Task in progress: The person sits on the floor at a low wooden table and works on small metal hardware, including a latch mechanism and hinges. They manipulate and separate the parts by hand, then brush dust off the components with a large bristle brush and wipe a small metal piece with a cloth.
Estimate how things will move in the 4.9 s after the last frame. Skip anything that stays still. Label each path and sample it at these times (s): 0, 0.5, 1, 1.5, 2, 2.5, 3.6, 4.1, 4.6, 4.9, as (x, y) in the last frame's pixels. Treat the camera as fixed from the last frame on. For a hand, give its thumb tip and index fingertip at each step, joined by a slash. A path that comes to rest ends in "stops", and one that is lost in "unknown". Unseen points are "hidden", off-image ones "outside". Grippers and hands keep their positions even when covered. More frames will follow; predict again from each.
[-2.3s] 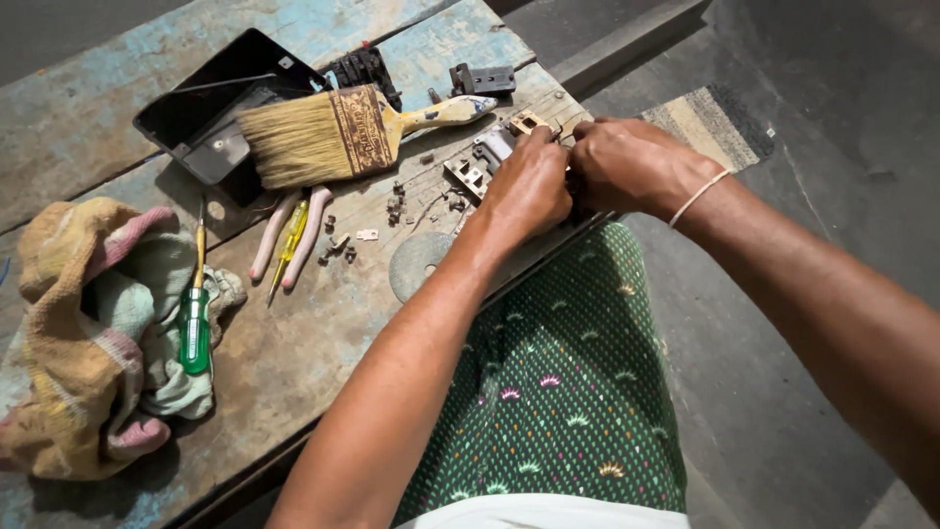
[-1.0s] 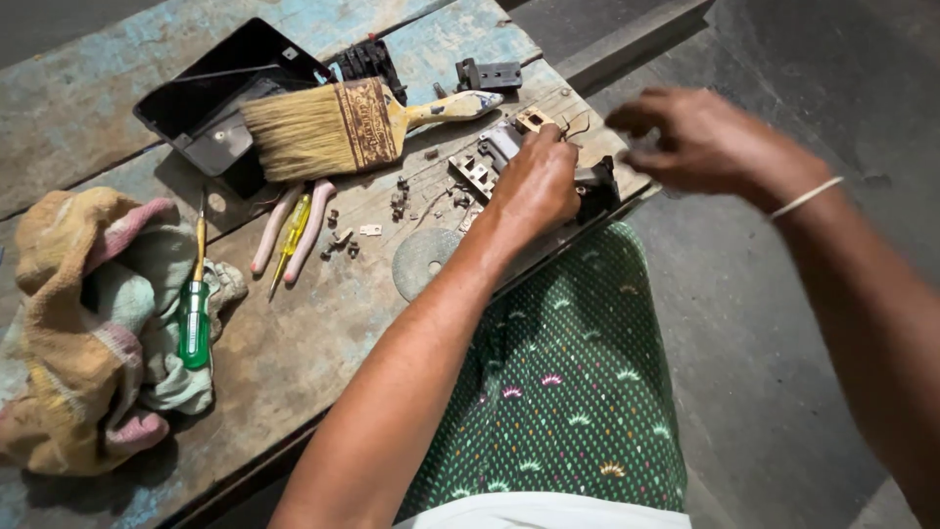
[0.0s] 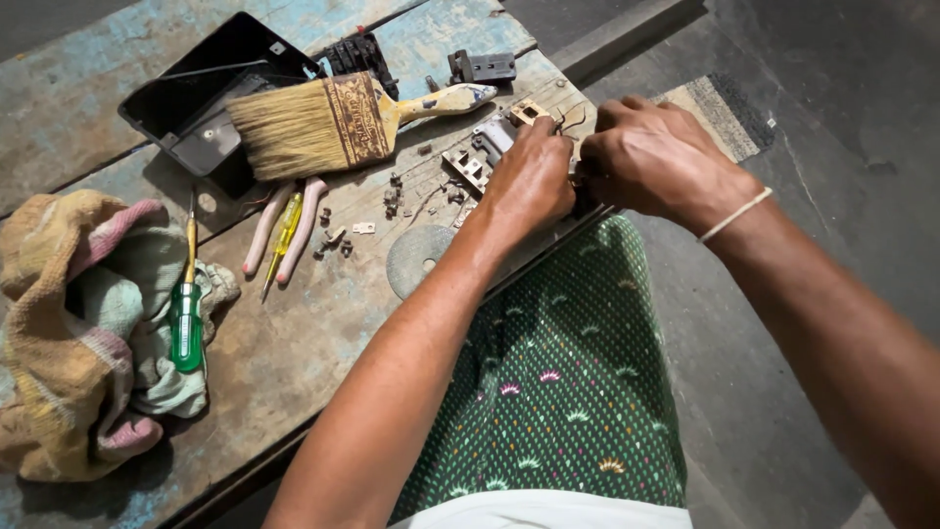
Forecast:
left hand: (546, 178)/(562, 163) (546, 176)/(558, 159) (548, 184)/(563, 147) (541, 180)/(559, 157) (559, 186)/(557, 156) (566, 195)/(569, 168) (561, 187)/(565, 176) stops
right hand: (587, 180)/(591, 159) (583, 183)/(585, 165) (577, 183)/(584, 170) (585, 185)/(591, 175) (591, 182)/(593, 176) (603, 190)/(602, 178) (603, 196)/(599, 170) (603, 192)/(603, 182) (597, 198)/(592, 171) (600, 203)/(600, 177)

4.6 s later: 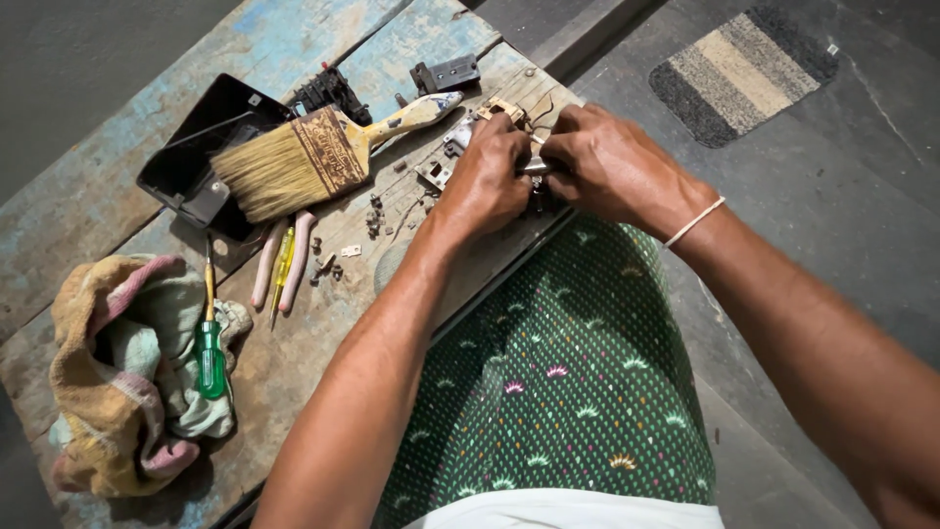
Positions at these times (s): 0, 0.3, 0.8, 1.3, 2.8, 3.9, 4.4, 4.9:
left hand: (517, 179)/(527, 165) (520, 183)/(525, 162) (475, 177)/(490, 150) (517, 186)/(518, 146) (517, 182)/(530, 161) (514, 181)/(522, 161) (510, 183)/(521, 154) (513, 178)/(520, 148)
right hand: (551, 183)/(544, 156) (554, 187)/(553, 161) (551, 180)/(550, 164) (550, 182)/(549, 160) (549, 185)/(555, 163) (542, 175)/(551, 162) (553, 170)/(548, 157) (541, 166)/(539, 157)

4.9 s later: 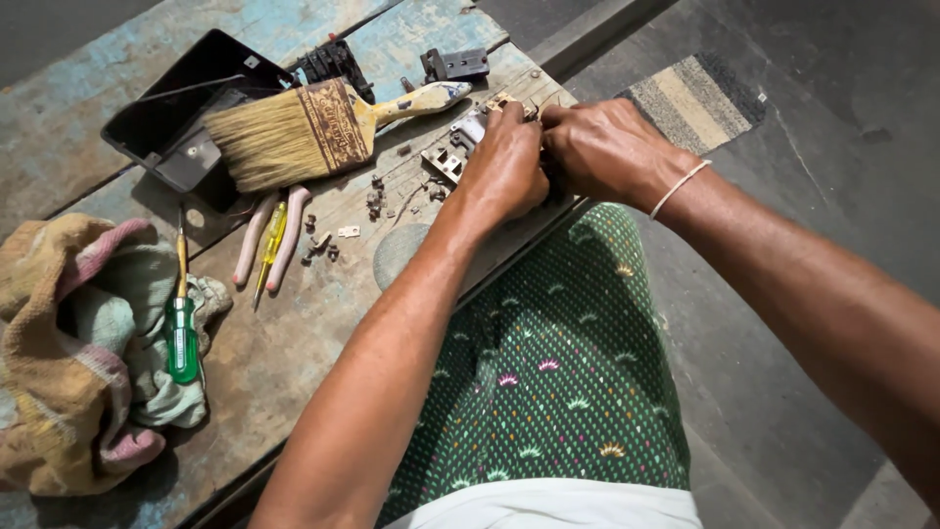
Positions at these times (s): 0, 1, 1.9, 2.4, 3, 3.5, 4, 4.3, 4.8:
black plastic contactor block: (549, 172) (551, 170) (554, 176) (546, 177) (546, 153) (498, 148) (442, 166) (430, 176) (421, 180)
left hand: (526, 171)/(534, 143) (520, 170)/(531, 154) (526, 175)/(531, 149) (535, 206)/(524, 131) (524, 184)/(525, 117) (493, 191)/(434, 86) (424, 157)/(416, 140) (427, 164)/(414, 149) (421, 166)/(407, 148)
right hand: (561, 161)/(559, 151) (557, 171)/(556, 154) (557, 166)/(550, 148) (558, 167)/(549, 155) (568, 134)/(571, 92) (507, 146)/(513, 141) (459, 177)/(452, 133) (453, 191)/(442, 160) (452, 198)/(443, 153)

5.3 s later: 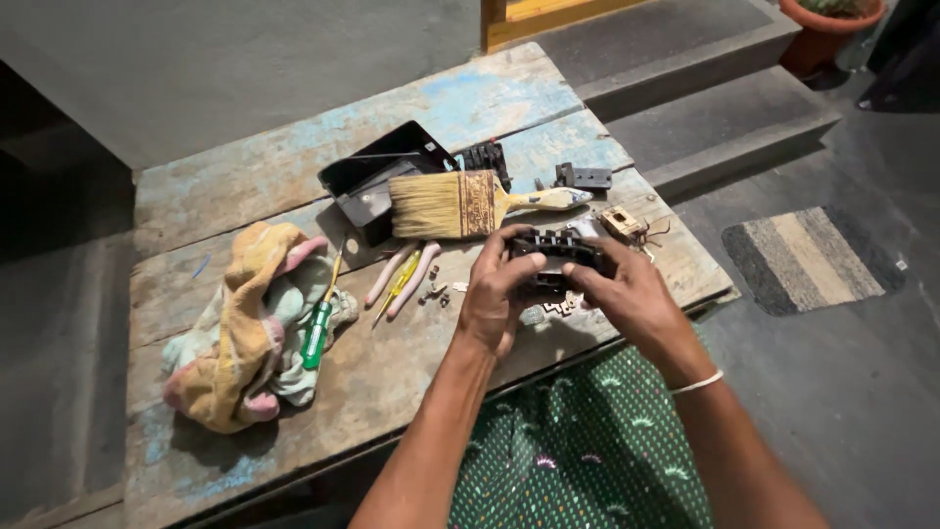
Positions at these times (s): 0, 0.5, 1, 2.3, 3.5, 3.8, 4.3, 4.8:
black plastic contactor block: (558, 260) (524, 269) (500, 277) (491, 272) (482, 270) (474, 272) (479, 272) (491, 272)
left hand: (539, 257)/(534, 228) (504, 276)/(465, 263) (467, 300)/(479, 279) (491, 285)/(493, 263) (481, 281)/(482, 259) (474, 282)/(475, 261) (466, 270)/(470, 256) (464, 261)/(478, 255)
right hand: (568, 272)/(582, 248) (533, 294)/(566, 252) (487, 325)/(539, 287) (511, 259)/(501, 247) (511, 255)/(499, 260) (498, 259)/(485, 253) (510, 254)/(488, 248) (495, 267)/(493, 245)

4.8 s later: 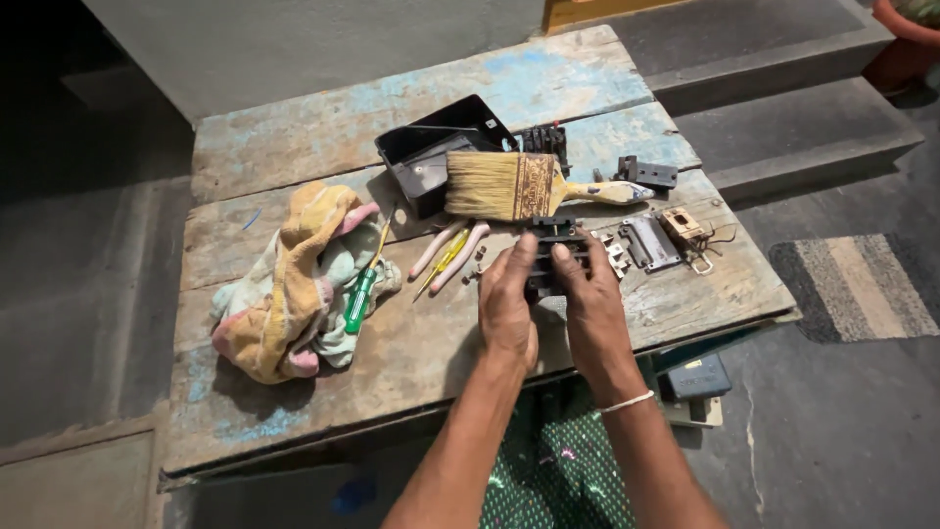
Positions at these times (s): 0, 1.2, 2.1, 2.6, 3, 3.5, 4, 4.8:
black plastic contactor block: (554, 256) (535, 257) (528, 256) (526, 257) (529, 256) (530, 258) (525, 260) (518, 267)
left hand: (527, 242)/(540, 237) (514, 242)/(532, 243) (511, 242)/(527, 243) (495, 238)/(520, 238) (505, 241)/(525, 246) (497, 243)/(519, 242) (512, 247)/(525, 248) (478, 251)/(495, 242)
right hand: (562, 251)/(558, 229) (558, 247)/(542, 229) (566, 244)/(537, 236) (550, 244)/(542, 231) (566, 240)/(540, 232) (577, 242)/(538, 230) (574, 249)/(544, 233) (613, 242)/(544, 239)

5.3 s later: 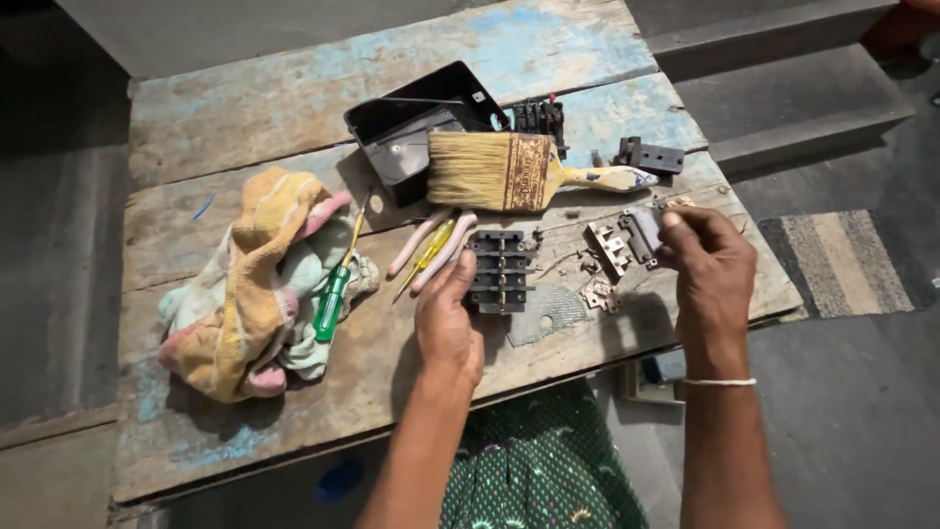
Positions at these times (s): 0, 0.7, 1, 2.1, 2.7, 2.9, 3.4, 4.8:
black plastic contactor block: (498, 270) (492, 274) (504, 250) (515, 280) (499, 263) (513, 269) (524, 273) (545, 252)
thin curved metal strip: (555, 264) (555, 264) (555, 264) (555, 264) (596, 230) (615, 214) (581, 248) hidden
left hand: (463, 257)/(472, 240) (464, 262)/(474, 254) (521, 274)/(492, 243) (515, 317)/(485, 243) (498, 287)/(471, 228) (512, 296)/(485, 236) (524, 300)/(498, 243) (564, 223)/(533, 186)
right hand: (679, 213)/(674, 209) (611, 276)/(610, 258) (587, 257)/(584, 252) (608, 255)/(616, 226) (610, 245)/(628, 229) (627, 231)/(624, 223) (621, 249)/(607, 225) (556, 228)/(565, 203)

